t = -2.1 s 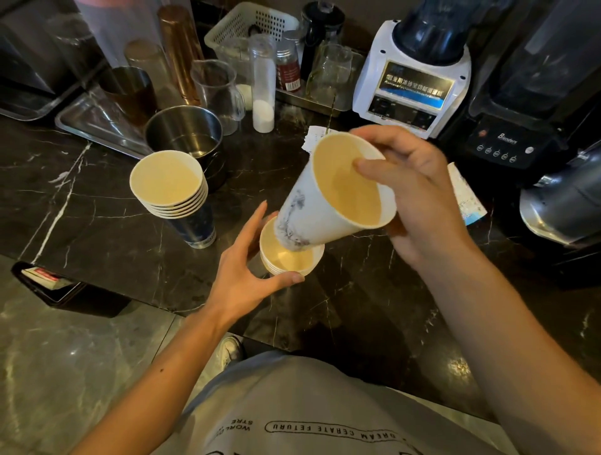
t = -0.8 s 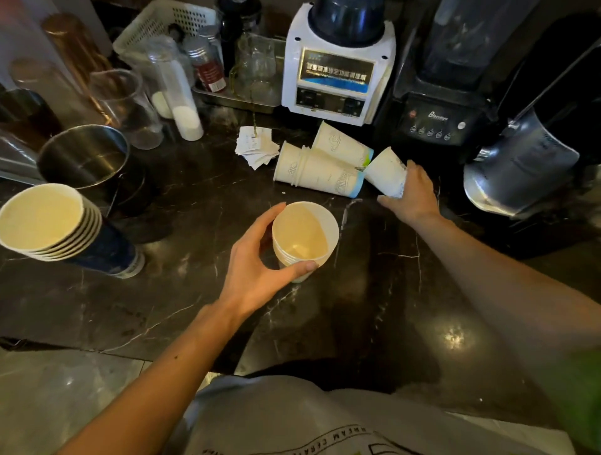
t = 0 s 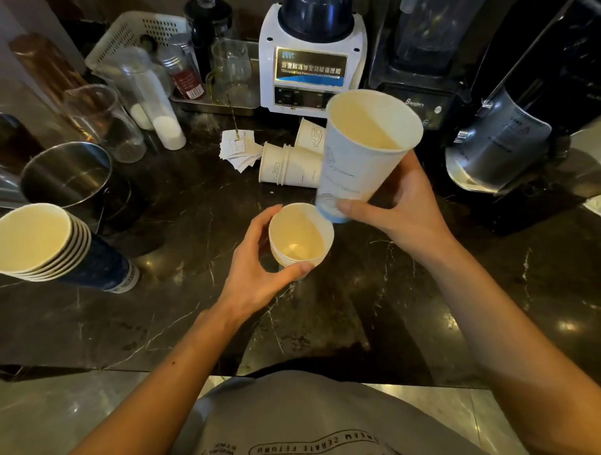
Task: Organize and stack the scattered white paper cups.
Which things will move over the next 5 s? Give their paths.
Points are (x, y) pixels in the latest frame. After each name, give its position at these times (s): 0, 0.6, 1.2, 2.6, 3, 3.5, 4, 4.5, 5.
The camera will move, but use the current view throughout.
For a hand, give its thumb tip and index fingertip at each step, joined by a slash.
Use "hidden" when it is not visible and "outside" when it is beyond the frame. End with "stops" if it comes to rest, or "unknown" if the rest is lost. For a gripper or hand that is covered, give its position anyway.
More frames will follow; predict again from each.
stack of white paper cups: (300, 241) (301, 251) (298, 237) (301, 242) (298, 250) (302, 226) (298, 223) (300, 222) (295, 246)
white paper cup: (362, 155) (303, 227) (299, 230) (302, 232) hidden hidden hidden hidden hidden
three nested white paper cups: (293, 166) (293, 166) (291, 166) (341, 132) (301, 205) (302, 218) (299, 215) (301, 214) hidden
white paper cup: (312, 137) (312, 137) (312, 137) (312, 137) (312, 137) (312, 137) (309, 139) (328, 124) (315, 184)
left hand: (311, 267)/(284, 211) (310, 264)/(270, 189) (307, 259)/(283, 201) (309, 258)/(280, 197) (305, 246)/(252, 176) (323, 246)/(295, 184) (319, 243)/(290, 187) (321, 244)/(290, 180) (318, 250)/(278, 183)
right hand: (338, 204)/(369, 141) (323, 262)/(311, 210) (307, 191)/(316, 149) (339, 191)/(355, 144) (321, 239)/(324, 193) (343, 173)/(346, 146) (319, 171)/(326, 129) (335, 156)/(358, 123) (318, 228)/(332, 169)

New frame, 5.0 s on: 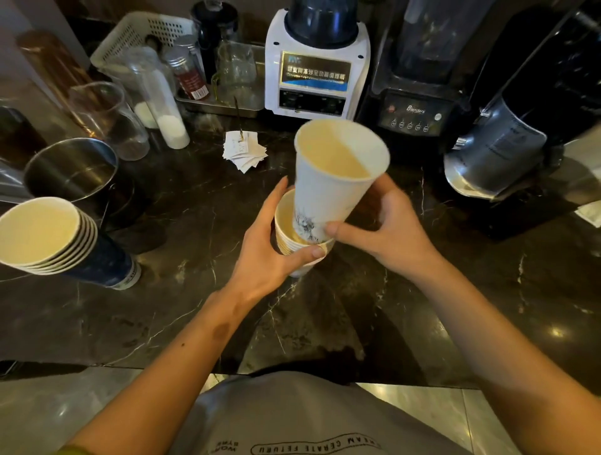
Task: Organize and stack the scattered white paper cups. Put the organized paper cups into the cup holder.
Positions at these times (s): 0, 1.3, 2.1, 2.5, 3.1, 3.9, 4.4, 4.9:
stack of white paper cups: (300, 244) (309, 229) (204, 232) (241, 252) outside outside outside hidden
stack of blue paper cups: (68, 245) (68, 245) (71, 245) (107, 238) (440, 339) outside outside hidden
left hand: (324, 247)/(285, 182) (186, 282)/(177, 265) (111, 284)/(62, 246) (146, 283)/(122, 240) (448, 421)/(440, 346) outside outside outside
right hand: (325, 226)/(340, 169) (279, 276)/(299, 230) (177, 283)/(205, 237) (204, 293)/(249, 254) outside outside outside unknown

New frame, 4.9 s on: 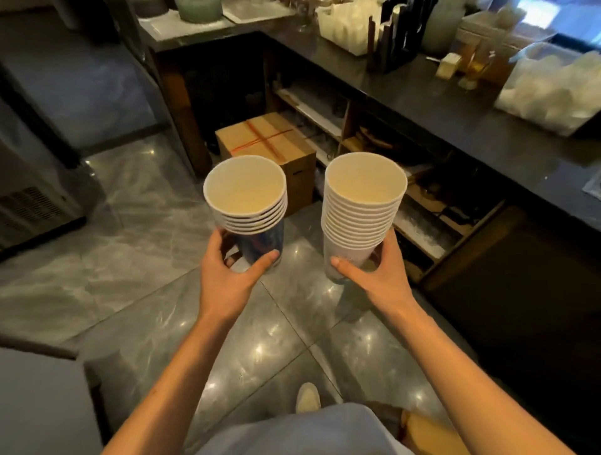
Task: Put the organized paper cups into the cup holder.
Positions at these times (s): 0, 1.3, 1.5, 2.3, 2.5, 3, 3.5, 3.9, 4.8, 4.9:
stack of white paper cups: (360, 216) (380, 33) (394, 22) (415, 19) (418, 22) (424, 23) (421, 26) (421, 28) (414, 10) (411, 3)
stack of blue paper cups: (249, 211) (333, 39) (343, 31) (363, 22) (365, 24) (380, 32) (381, 42) (383, 52) stops
left hand: (278, 248)/(243, 213) (334, 28)/(327, 22) (343, 23)/(338, 12) (359, 4)/outside (364, 2)/outside (382, 3)/outside (401, 5)/outside (389, 22)/(397, 12) (394, 16)/outside (397, 7)/outside
right hand: (333, 255)/(364, 208) (360, 45)/(383, 36) (374, 35)/(395, 24) (394, 30)/(417, 23) (399, 31)/(420, 26) (406, 32)/(426, 27) (404, 35)/(423, 30) (404, 38)/(422, 30) (402, 15)/(419, 12) (403, 5)/(420, 2)

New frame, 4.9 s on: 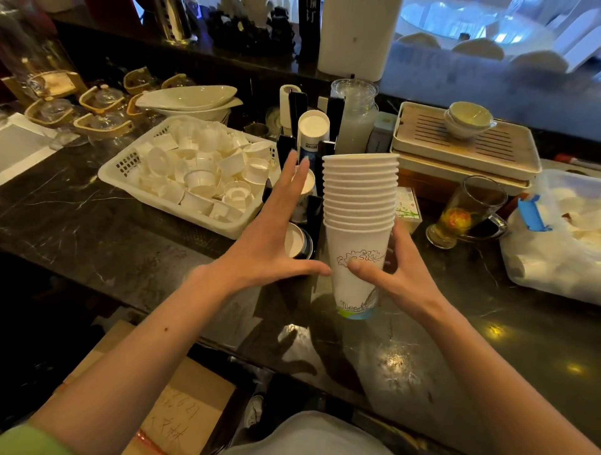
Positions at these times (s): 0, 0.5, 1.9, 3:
stack of white paper cups: (359, 235) (327, 205) (299, 153) (296, 170)
left hand: (334, 266)/(306, 160) (317, 202)/(287, 133) (273, 127)/(286, 158) (278, 160)/(284, 135)
right hand: (352, 266)/(368, 208) (345, 176)/(330, 160) (321, 133)/(314, 165) (306, 170)/(313, 133)

